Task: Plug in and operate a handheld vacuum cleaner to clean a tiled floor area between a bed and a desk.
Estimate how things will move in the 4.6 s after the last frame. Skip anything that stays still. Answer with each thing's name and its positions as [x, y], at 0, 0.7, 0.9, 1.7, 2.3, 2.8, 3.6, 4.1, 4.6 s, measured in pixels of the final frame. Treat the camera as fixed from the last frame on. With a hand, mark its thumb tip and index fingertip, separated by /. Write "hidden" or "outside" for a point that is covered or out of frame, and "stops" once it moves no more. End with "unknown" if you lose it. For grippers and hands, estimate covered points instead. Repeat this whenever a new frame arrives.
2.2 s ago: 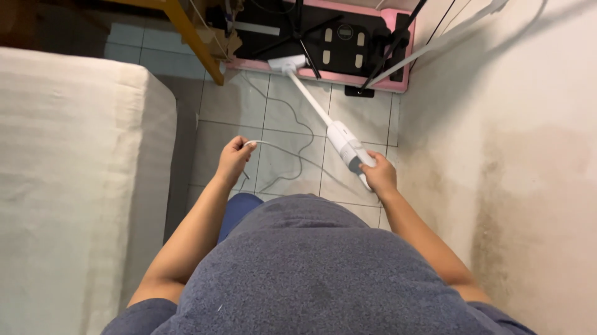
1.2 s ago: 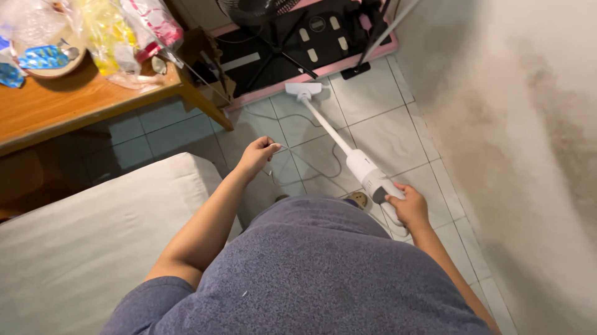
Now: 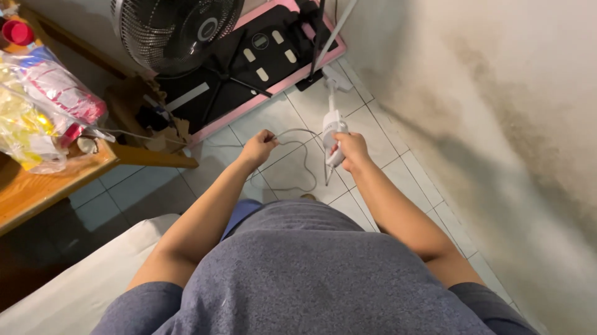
white stick vacuum cleaner: [333, 128] [257, 80] [243, 63] [242, 29] [244, 30] [272, 52] [273, 83] [267, 85] [262, 74]
black standing fan: [179, 33] [179, 33] [179, 33] [201, 20] outside [202, 3] [186, 9] outside outside
left hand: [279, 142]/[276, 141] [151, 18]/[155, 18] outside outside outside outside outside [162, 28]/outside outside
right hand: [333, 137]/[333, 139] [259, 74]/[260, 75] [247, 58]/[249, 59] [251, 18]/[247, 28] [254, 18]/[253, 27] [275, 53]/[275, 59] [275, 89]/[275, 91] [271, 75]/[273, 78] [270, 67]/[272, 65]

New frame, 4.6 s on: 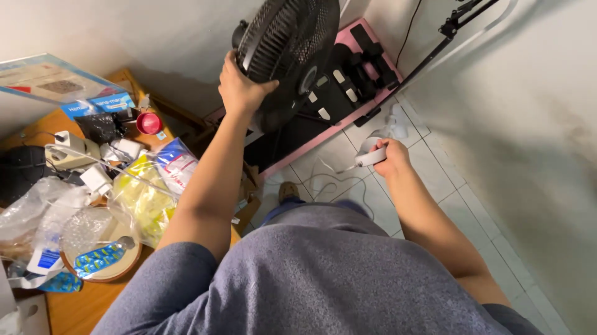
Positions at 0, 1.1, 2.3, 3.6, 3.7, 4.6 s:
white stick vacuum cleaner: [372, 148] [370, 142] [371, 142] [379, 137] [379, 138] [427, 190]
black standing fan: [287, 56] [248, 50] [283, 48] [285, 38] [285, 42] [298, 95]
left hand: [277, 87]/[233, 52] [234, 56]/[190, 29] [278, 49]/[235, 18] [277, 40]/[232, 14] [278, 42]/[236, 14] [272, 110]/[232, 80]
right hand: [382, 142]/[383, 140] [376, 137]/[377, 137] [378, 140]/[379, 141] [385, 136]/[387, 136] [385, 138]/[386, 139] [431, 209]/[431, 201]

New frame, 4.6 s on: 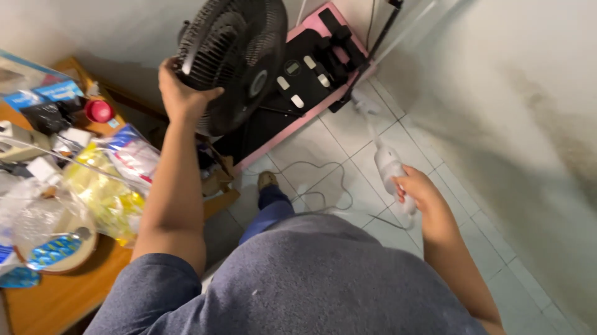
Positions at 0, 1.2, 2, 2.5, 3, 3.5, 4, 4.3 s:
white stick vacuum cleaner: [387, 161] [392, 225] [399, 215] [394, 203] [403, 208] [410, 221] [400, 241] [370, 240]
black standing fan: [233, 63] [214, 93] [248, 93] [239, 106] [246, 109] [233, 113] [233, 111] [239, 107]
left hand: [219, 86]/[172, 56] [211, 98]/[160, 88] [236, 107]/[194, 80] [219, 134]/[175, 107] [228, 133]/[184, 108] [215, 134]/[171, 110] [228, 121]/[182, 105] [236, 119]/[189, 101]
right hand: [392, 179]/[393, 172] [440, 260]/[429, 234] [442, 256]/[434, 226] [434, 239]/[426, 210] [437, 248]/[431, 216] [447, 262]/[439, 230] [437, 279]/[430, 249] [402, 279]/[396, 248]

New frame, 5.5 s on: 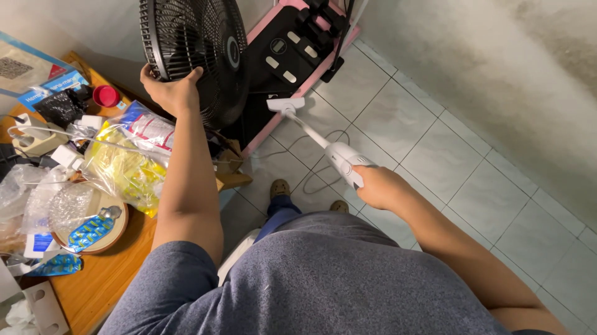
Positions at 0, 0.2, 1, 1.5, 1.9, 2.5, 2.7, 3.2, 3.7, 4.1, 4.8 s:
white stick vacuum cleaner: [341, 157] [337, 152] [340, 160] [341, 161] [339, 158] [333, 148] [337, 148] [347, 153] [311, 91] [312, 39] [311, 19]
black standing fan: [196, 54] [193, 55] [201, 43] [199, 40] [213, 43] [186, 45] [185, 46] [188, 45] [189, 35] [196, 23] [202, 11]
left hand: [198, 68]/[148, 63] [195, 68]/[146, 64] [209, 56]/[157, 47] [206, 50]/[145, 29] [213, 52]/[162, 18] [181, 56]/[128, 32] [174, 58]/[122, 35] [177, 58]/[124, 33] [183, 52]/[134, 27] [191, 49]/[135, 28] [193, 41]/[141, 21]
right hand: [362, 188]/[353, 164] [358, 186]/[348, 161] [364, 191]/[360, 167] [370, 193]/[366, 171] [370, 187]/[366, 166] [362, 173]/[359, 153] [368, 173]/[365, 154] [386, 175]/[378, 153] [330, 113]/[335, 99] [324, 53]/[327, 42] [323, 22]/[322, 18]

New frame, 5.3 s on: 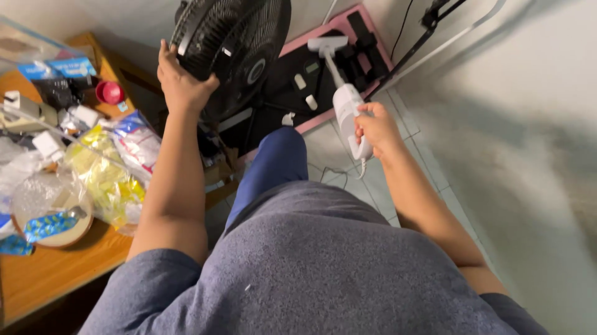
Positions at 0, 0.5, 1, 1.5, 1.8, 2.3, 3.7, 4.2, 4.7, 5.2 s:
white stick vacuum cleaner: [347, 102] [346, 116] [351, 133] [311, 195] [297, 227] [297, 240] [279, 225] [289, 223] [293, 220] [294, 216]
black standing fan: [233, 50] [233, 49] [230, 50] [223, 58] [219, 62] [223, 73] [219, 73] [225, 69] [226, 71] [227, 66]
left hand: [214, 81]/[160, 44] [212, 79]/[164, 44] [211, 79]/[169, 45] [215, 79]/[175, 47] [220, 85]/[181, 51] [217, 94]/[176, 66] [209, 93]/[180, 53] [212, 100]/[182, 59] [218, 103]/[187, 64] [217, 99]/[187, 60]
right hand: [357, 121]/[359, 110] [360, 132]/[364, 121] [370, 160]/[375, 138] [332, 229]/[349, 203] [319, 269]/[333, 240] [319, 280]/[328, 253] [288, 253]/[299, 235] [297, 240]/[309, 222] [305, 236]/[313, 220] [307, 231]/[317, 213]

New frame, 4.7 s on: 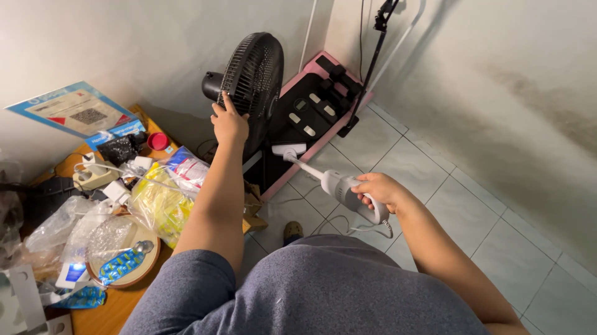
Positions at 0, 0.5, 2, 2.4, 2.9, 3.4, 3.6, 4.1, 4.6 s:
white stick vacuum cleaner: [338, 184] [337, 181] [367, 188] [387, 197] [398, 196] [428, 189] [444, 202] [493, 226] [462, 240]
black standing fan: [249, 91] [249, 88] [252, 89] [273, 97] [272, 99] [281, 112] stops
left hand: [248, 116]/[221, 91] [246, 115]/[220, 88] [253, 108]/[226, 81] [282, 119]/[258, 92] [286, 126]/[260, 100] [332, 162]/[331, 158] [353, 174]/[350, 170] [386, 242]/[380, 238] [384, 278]/[374, 273]
right hand: [354, 189]/[354, 182] [354, 184]/[355, 176] [404, 200]/[398, 186] [416, 214]/[414, 198] [430, 215]/[430, 201] [456, 205]/[458, 194] [468, 219]/[463, 208] [539, 245]/[514, 219] [501, 262]/[477, 237]

